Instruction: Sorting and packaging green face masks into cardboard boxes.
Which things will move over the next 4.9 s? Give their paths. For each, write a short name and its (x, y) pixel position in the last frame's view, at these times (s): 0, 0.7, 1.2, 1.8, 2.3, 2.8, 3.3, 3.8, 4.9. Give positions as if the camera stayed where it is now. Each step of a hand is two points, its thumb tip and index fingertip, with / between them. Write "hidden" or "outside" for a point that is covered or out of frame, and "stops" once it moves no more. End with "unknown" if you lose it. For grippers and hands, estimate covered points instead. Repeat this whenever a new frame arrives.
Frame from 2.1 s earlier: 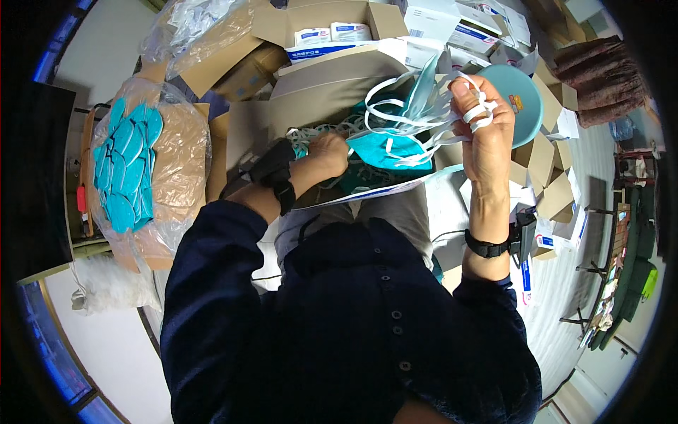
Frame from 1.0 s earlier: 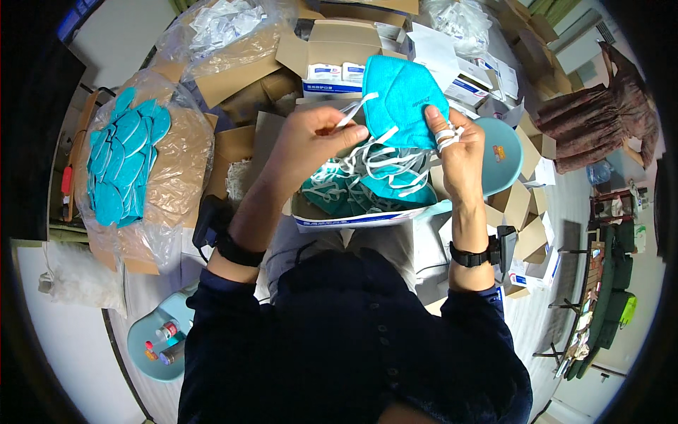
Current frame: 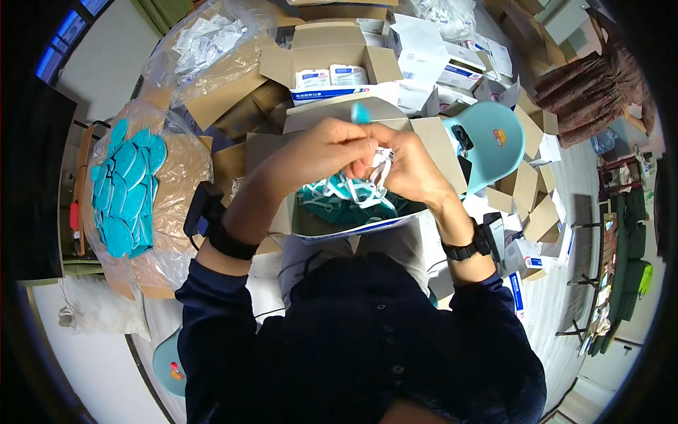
bunch of teal face masks: (358, 189) (381, 166) (373, 154) (364, 149) (342, 114) (363, 124) (397, 123) hidden hidden
teal face mask: (361, 113) hidden hidden hidden hidden hidden hidden (373, 102) (354, 109)
left hand: (373, 140)/(366, 165) (381, 162)/(371, 183) (345, 178)/(347, 152) (356, 163)/(355, 156) (338, 146)/(325, 117) (349, 135)/(351, 121) (357, 141)/(327, 108) (364, 139)/(361, 133) (342, 137)/(333, 127)
right hand: (363, 165)/(362, 141) (423, 109)/(417, 103) (406, 90)/(398, 97) (341, 240)/(331, 230) (393, 155)/(416, 125) (401, 143)/(410, 133) (424, 128)/(430, 121) (377, 147)/(389, 143) (395, 140)/(389, 145)

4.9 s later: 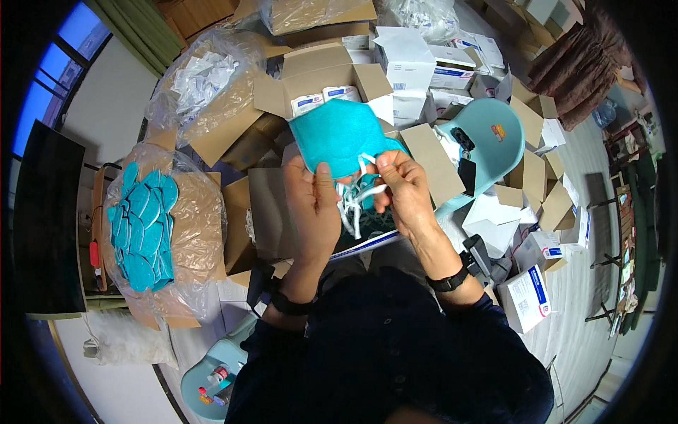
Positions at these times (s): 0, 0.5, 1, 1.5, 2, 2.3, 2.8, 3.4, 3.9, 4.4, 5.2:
teal face mask: (337, 136) (299, 156) (357, 157) (359, 163) (326, 152) (319, 132) (291, 141) (321, 234) (329, 216) (343, 225) (325, 218)
teal face mask: hidden (374, 158) (374, 158) (374, 158) (374, 158) (374, 158) (374, 158) (372, 158) (321, 136) (342, 141) (302, 134)
bundle of white elastic straps: hidden hidden hidden hidden hidden hidden (363, 221) (400, 156) (362, 181) (368, 177) (382, 153)
left hand: (328, 164)/(320, 156) (316, 178)/(315, 169) (329, 174)/(336, 178) (354, 187)/(342, 203) (311, 166)/(312, 179) (327, 165)/(326, 162) (283, 163)/(283, 165) (320, 176)/(312, 162) (318, 159)/(325, 163) (334, 174)/(328, 167) (302, 165)/(296, 153)
right hand: (381, 158)/(377, 164) (425, 136)/(425, 139) (389, 144)/(392, 153) (364, 169)/(373, 165) (383, 139)/(381, 148) (339, 173)/(345, 168) (382, 180)/(378, 181) (391, 142)/(391, 135) (354, 172)/(357, 155) (361, 180)/(362, 178) (391, 132)/(390, 142)

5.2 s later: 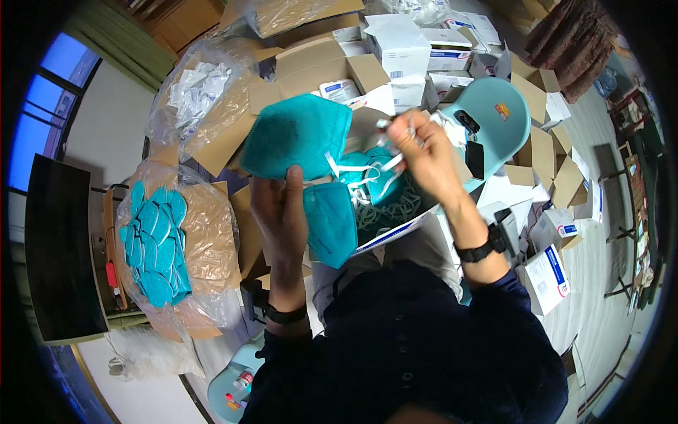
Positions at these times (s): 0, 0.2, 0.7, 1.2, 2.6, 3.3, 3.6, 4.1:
teal face mask: (331, 223) (362, 224) (360, 224) (368, 227) (345, 234) (342, 218) (331, 223) (259, 215)
teal face mask: (299, 138) (315, 144) (296, 156) (288, 160) (306, 168) (296, 148) (294, 156) (205, 200)
bundle of white elastic straps: (383, 148) (366, 166) (394, 154) (417, 162) (409, 138) (339, 178) (356, 195) (389, 238)
left hand: (301, 171)/(294, 159) (325, 168)/(316, 153) (325, 174)/(319, 159) (313, 178)/(309, 163) (320, 186)/(318, 186) (299, 168)/(300, 163) (286, 169)/(294, 163) (226, 185)/(240, 173)
right hand: (390, 125)/(391, 136) (362, 155)/(359, 166) (379, 151)/(387, 152) (433, 127)/(437, 127) (404, 118)/(411, 120) (328, 187)/(327, 180) (326, 197)/(330, 208) (417, 205)/(413, 225)

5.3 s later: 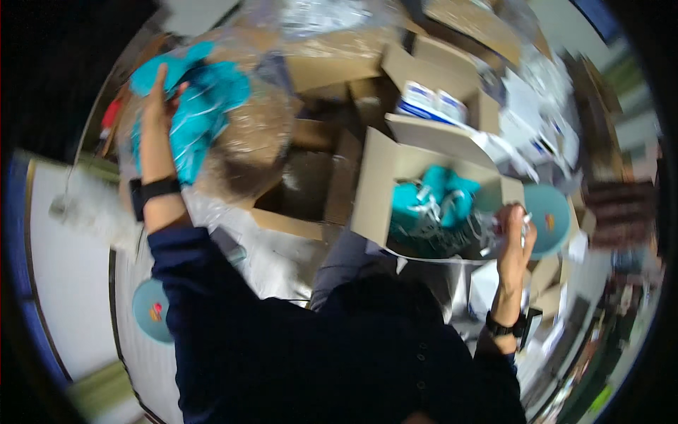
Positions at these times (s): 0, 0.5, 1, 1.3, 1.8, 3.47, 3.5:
teal face mask: (436, 182) (463, 182) (496, 183) (537, 186) (566, 186) (500, 227) (497, 228)
bundle of white elastic straps: (495, 228) (499, 241) (516, 252) (531, 236) (532, 228) (460, 239) (461, 236)
left hand: (162, 66)/(169, 75) (456, 187)/(452, 173) (489, 190)/(481, 187) (495, 212)/(489, 215) (470, 218)/(470, 216) (494, 207)/(490, 205) (491, 208)/(487, 206)
right hand: (515, 208)/(504, 226) (528, 225)/(511, 231) (525, 226)/(521, 227) (548, 204)/(544, 205) (570, 191)/(568, 188) (506, 219)/(503, 210) (508, 219)/(505, 212)

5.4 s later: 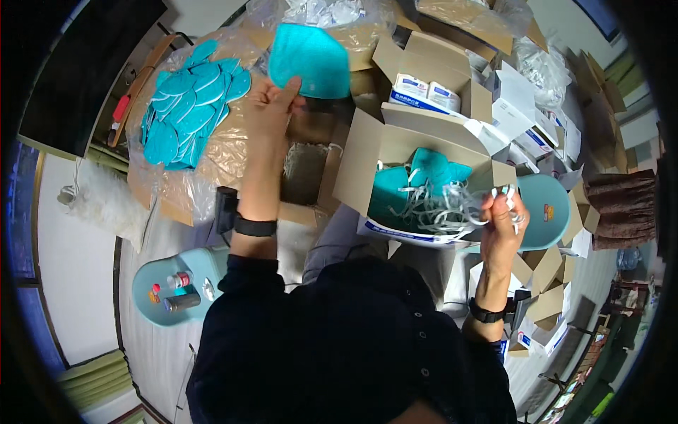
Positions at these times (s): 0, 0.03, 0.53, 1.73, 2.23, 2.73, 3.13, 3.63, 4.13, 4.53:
teal face mask: (309, 61) (297, 68) (190, 79) hidden hidden hidden hidden hidden hidden hidden
teal face mask: (436, 170) (436, 170) (436, 170) (479, 126) (490, 145) (491, 165) (481, 173) (423, 128) (473, 122) (493, 117)
bundle of white elastic straps: (466, 207) (464, 207) (477, 205) (490, 190) (467, 202) (468, 208) (465, 190) (470, 219) (474, 194) (477, 198)
left hand: (298, 79)/(289, 92) (288, 86)/(280, 97) (196, 84)/(194, 93) (475, 143)/(470, 139) (478, 155)/(473, 150) (469, 174)/(471, 163) (466, 181)/(471, 167) (429, 118)/(422, 109) (461, 136)/(454, 112) (484, 143)/(478, 121)
right hand: (500, 198)/(488, 201) (499, 197)/(487, 199) (496, 192)/(494, 198) (477, 184)/(490, 181) (475, 178)/(475, 177) (484, 177)/(478, 182) (459, 184)/(460, 181) (484, 214)/(473, 222) (477, 177)/(481, 172) (495, 164)/(483, 171)

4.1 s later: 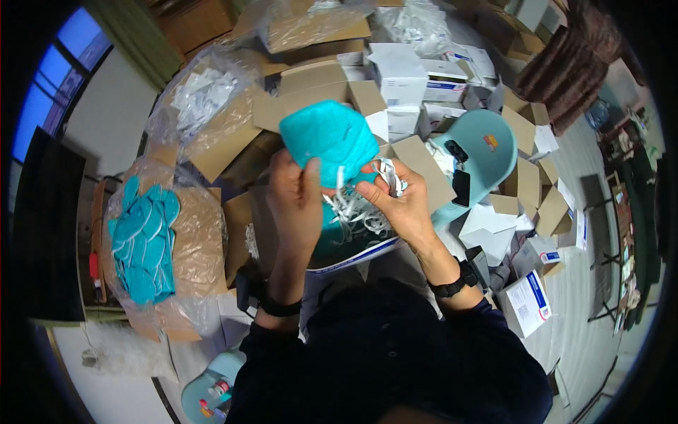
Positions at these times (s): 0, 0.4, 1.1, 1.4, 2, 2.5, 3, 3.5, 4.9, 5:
teal face mask: (329, 142) (339, 128) (368, 163) (374, 183) (377, 191) (201, 211) (129, 213) hidden hidden hidden
teal face mask: hidden hidden hidden hidden hidden (362, 181) (362, 181) (362, 181) (354, 107) (347, 110)
bundle of white elastic straps: (371, 199) (372, 202) (348, 215) (348, 226) (364, 239) (422, 199) (413, 202) (408, 209) (395, 168) (385, 173)
left hand: (326, 163)/(311, 146) (344, 155)/(329, 141) (338, 162)/(345, 143) (351, 177)/(356, 170) (345, 180)/(341, 183) (193, 220)/(196, 216) (137, 213)/(139, 215) (339, 175)/(340, 171) (340, 134)/(347, 133) (358, 138)/(364, 136)
right hand: (363, 185)/(367, 176) (368, 164)/(364, 176) (350, 212)/(348, 156) (355, 205)/(351, 183) (388, 171)/(371, 167) (442, 164)/(443, 159) (429, 162)/(415, 165) (420, 174)/(408, 179) (400, 110)/(396, 113) (395, 115)/(388, 113)

